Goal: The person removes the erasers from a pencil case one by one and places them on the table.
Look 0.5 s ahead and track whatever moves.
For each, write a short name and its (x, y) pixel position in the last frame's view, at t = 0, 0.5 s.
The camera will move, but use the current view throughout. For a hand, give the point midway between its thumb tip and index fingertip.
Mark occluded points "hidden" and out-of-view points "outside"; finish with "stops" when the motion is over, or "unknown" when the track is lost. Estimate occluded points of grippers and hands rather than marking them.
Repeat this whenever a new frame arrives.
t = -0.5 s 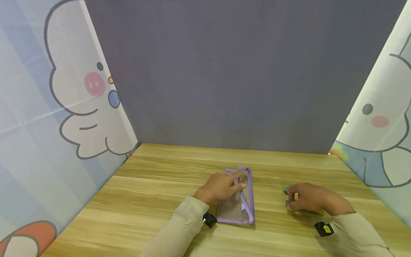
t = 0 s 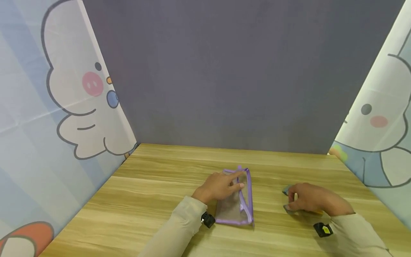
right hand: (294, 209) (288, 199)

